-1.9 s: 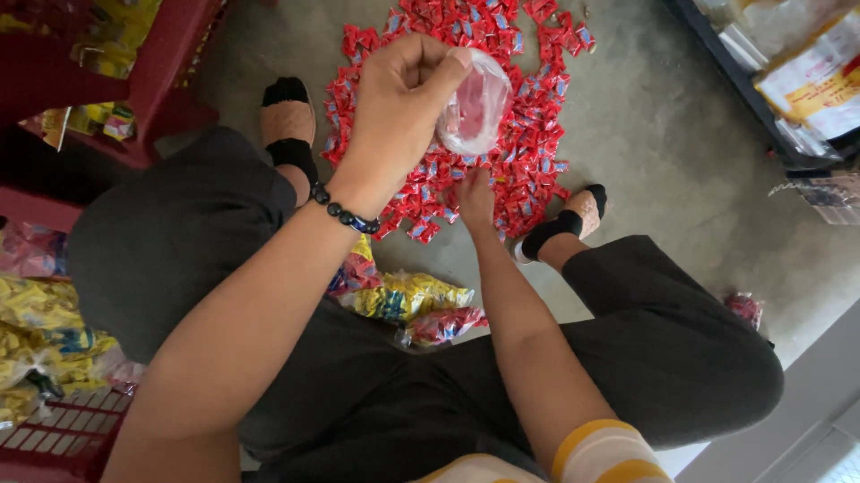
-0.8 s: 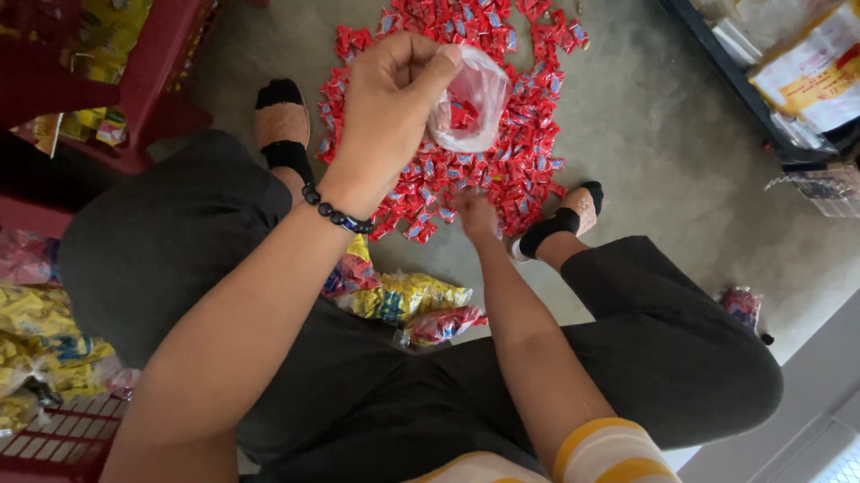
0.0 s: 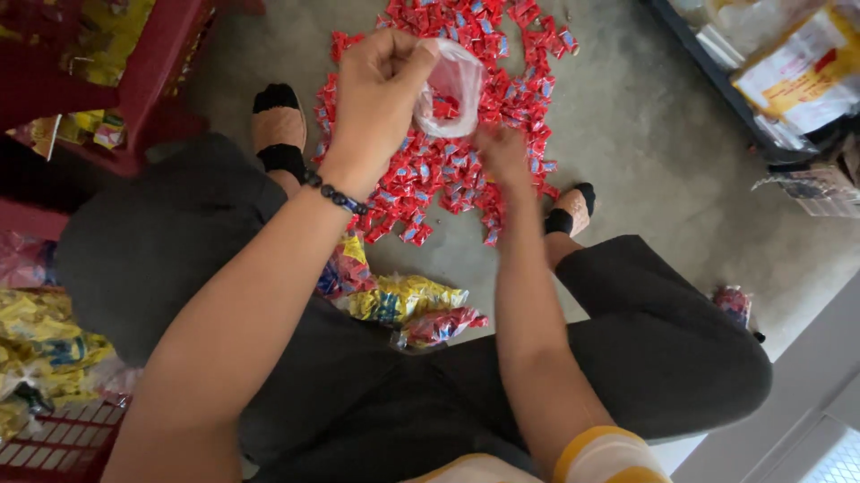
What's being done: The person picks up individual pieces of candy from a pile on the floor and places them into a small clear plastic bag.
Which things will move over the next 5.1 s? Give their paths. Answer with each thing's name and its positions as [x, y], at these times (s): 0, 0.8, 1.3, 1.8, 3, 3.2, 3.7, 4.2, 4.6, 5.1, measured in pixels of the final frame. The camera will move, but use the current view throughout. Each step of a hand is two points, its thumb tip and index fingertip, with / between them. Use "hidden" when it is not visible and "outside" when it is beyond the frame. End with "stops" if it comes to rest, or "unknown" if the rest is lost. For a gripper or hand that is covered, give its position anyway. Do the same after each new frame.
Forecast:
small clear plastic bag: [449, 89] [466, 118] [463, 94] [457, 98] [446, 94] [446, 93] [438, 80] [456, 102] [450, 105] [441, 87]
handful of red wrapped candies: [490, 136] [546, 116] hidden hidden hidden hidden hidden hidden hidden hidden
handful of red wrapped candies: hidden hidden hidden hidden [437, 183] [428, 190] [450, 154] [496, 117] hidden hidden
left hand: [433, 47]/[431, 62] [451, 80]/[449, 83] [444, 48]/[447, 59] [443, 54]/[445, 65] [426, 50]/[429, 61] [429, 51]/[432, 63] [419, 40]/[421, 50] [447, 59]/[445, 65] [437, 62]/[439, 64] [420, 43]/[425, 53]
right hand: [474, 138]/[474, 142] [514, 97]/[526, 68] [411, 211]/[399, 194] [410, 210]/[404, 199] [426, 187]/[426, 181] [414, 204]/[414, 186] [444, 152]/[440, 148] [488, 109]/[491, 89] [466, 119]/[466, 76] [436, 205]/[442, 204]

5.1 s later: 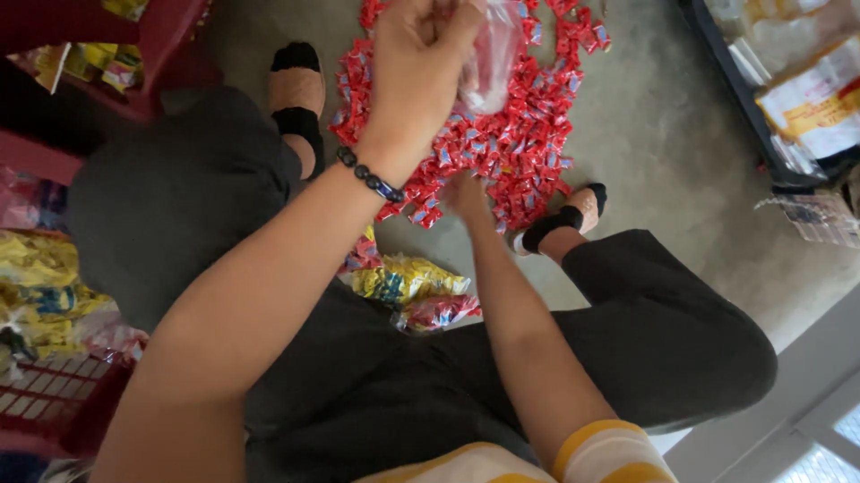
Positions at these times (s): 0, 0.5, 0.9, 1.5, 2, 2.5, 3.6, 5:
small clear plastic bag: [490, 56] [494, 61] [496, 60] [490, 58] [482, 55] [482, 60] [489, 92] [468, 52]
handful of red wrapped candies: hidden hidden hidden hidden [445, 197] [523, 73] [509, 92] hidden
left hand: [477, 5]/[479, 17] [482, 12]/[482, 25] [482, 12]/[484, 25] [478, 12]/[480, 24] [469, 7]/[468, 21] [468, 11]/[467, 22] [479, 44]/[475, 53] [443, 2]/[449, 14]
right hand: [448, 187]/[453, 186] [438, 211]/[441, 201] [426, 226]/[419, 213] [435, 216]/[429, 201] [438, 202]/[443, 201] [508, 99]/[515, 99] [508, 105]/[519, 58] [475, 157]/[474, 155]

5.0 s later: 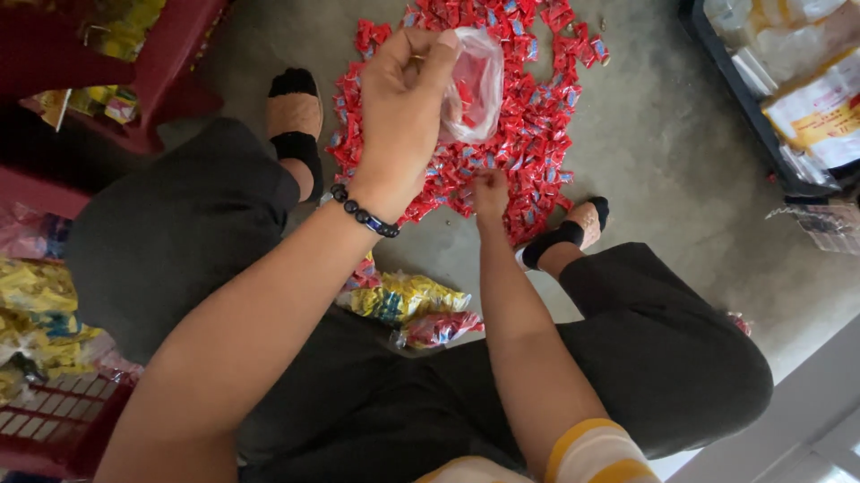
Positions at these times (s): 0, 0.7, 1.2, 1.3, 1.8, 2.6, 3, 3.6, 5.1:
small clear plastic bag: [472, 86] [472, 85] [485, 90] [481, 89] [477, 88] [479, 89] [474, 81] [470, 79] [490, 109]
handful of red wrapped candies: hidden hidden hidden hidden hidden [462, 199] [474, 210] [458, 205] [588, 123]
left hand: [446, 40]/[452, 50] [449, 40]/[452, 52] [456, 46]/[458, 58] [454, 44]/[458, 56] [452, 45]/[455, 56] [456, 46]/[458, 60] [451, 37]/[452, 51] [449, 33]/[449, 46] [459, 66]/[463, 69]
right hand: [481, 173]/[481, 171] [478, 170]/[482, 172] [436, 189]/[459, 174] [444, 183]/[458, 174] [484, 169]/[476, 179] [455, 191]/[459, 184] [469, 199]/[469, 205] [454, 194]/[454, 196] [571, 111]/[572, 115]

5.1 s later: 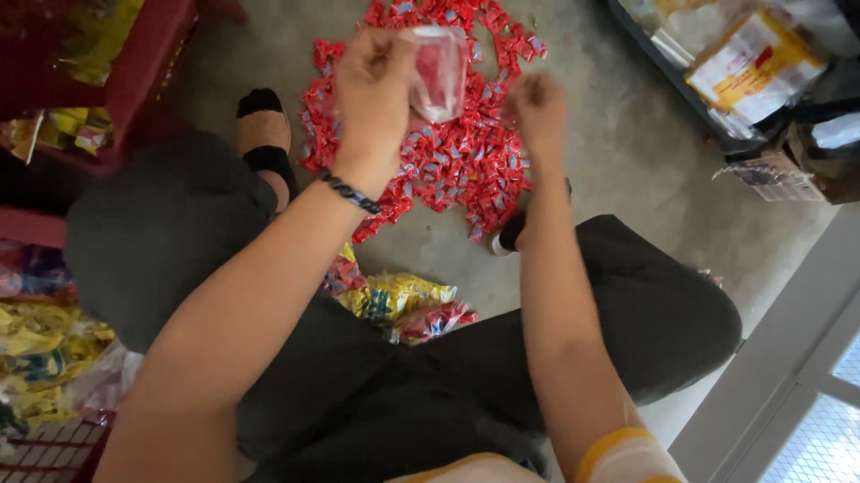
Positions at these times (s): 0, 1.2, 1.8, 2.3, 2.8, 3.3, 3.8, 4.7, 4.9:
small clear plastic bag: [438, 74] [408, 31] [417, 35] [407, 30] [401, 32] stops
handful of red wrapped candies: [529, 97] [472, 1] hidden hidden hidden hidden hidden hidden hidden
left hand: [407, 37]/[410, 41] outside/[378, 4] outside/[388, 6] outside/[381, 3] outside/[374, 5] stops
right hand: [513, 87]/[515, 91] [475, 13]/outside [444, 99]/[446, 92] [429, 130]/[438, 117] [426, 124]/[428, 120] [420, 146]/[417, 147] [436, 129]/[436, 124] [431, 148]/[431, 144] [443, 121]/[442, 119]

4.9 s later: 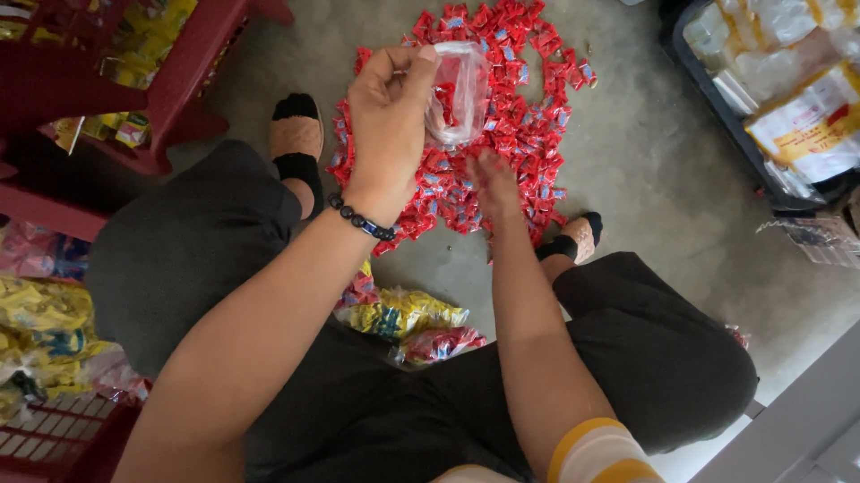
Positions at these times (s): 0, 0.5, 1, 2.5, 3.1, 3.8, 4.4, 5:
small clear plastic bag: [456, 94] [457, 115] [460, 110] [452, 95] [449, 97] [448, 97] [459, 98] [452, 107]
handful of red wrapped candies: [478, 164] [487, 100] hidden hidden hidden hidden hidden hidden
handful of red wrapped candies: hidden hidden hidden hidden hidden [500, 184] [515, 159] [544, 109]
left hand: [425, 55]/[431, 65] [438, 73]/[441, 78] [430, 73]/[433, 80] [419, 59]/[423, 67] [417, 62]/[421, 71] [418, 60]/[421, 66] [427, 61]/[431, 73] [429, 70]/[428, 79]
right hand: [484, 153]/[484, 151] [472, 109]/[477, 74] [509, 79]/[515, 59] [431, 184]/[445, 180] [449, 154]/[459, 143] [508, 157]/[505, 158] [463, 189]/[479, 180] [560, 95]/[542, 67]

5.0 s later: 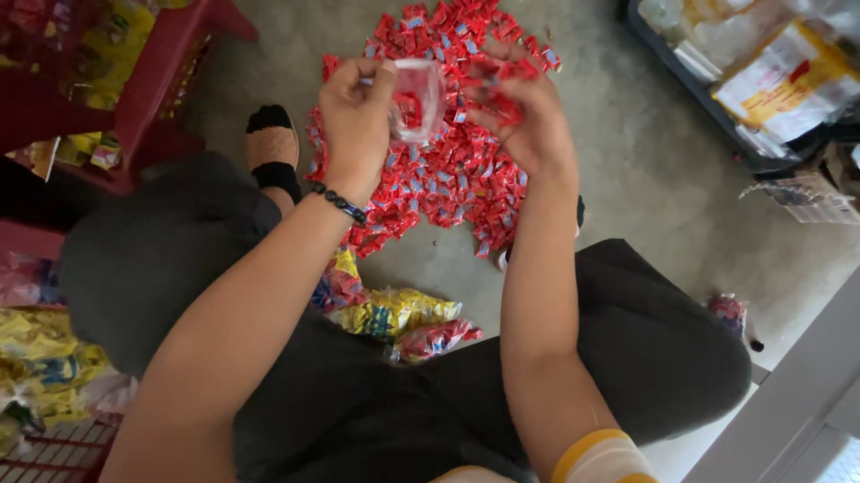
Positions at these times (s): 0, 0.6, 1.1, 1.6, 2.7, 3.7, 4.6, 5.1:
small clear plastic bag: [415, 101] [429, 126] [412, 89] [410, 83] [407, 85] [441, 82] [473, 134] [477, 137]
handful of red wrapped candies: hidden hidden hidden hidden [462, 179] [553, 54] hidden hidden
left hand: [389, 67]/[390, 76] [407, 89]/[409, 95] [371, 57]/[380, 69] [371, 54]/[376, 66] [366, 56]/[372, 67] [406, 50]/[409, 60] [454, 85]/[456, 96] [443, 74]/[436, 96]
right hand: [514, 78]/[496, 55] [451, 112]/[455, 83] [442, 175]/[441, 175] [439, 180]/[440, 181] [444, 171]/[441, 178] [586, 31]/[567, 30] [513, 114]/[563, 58] [519, 131]/[542, 65]

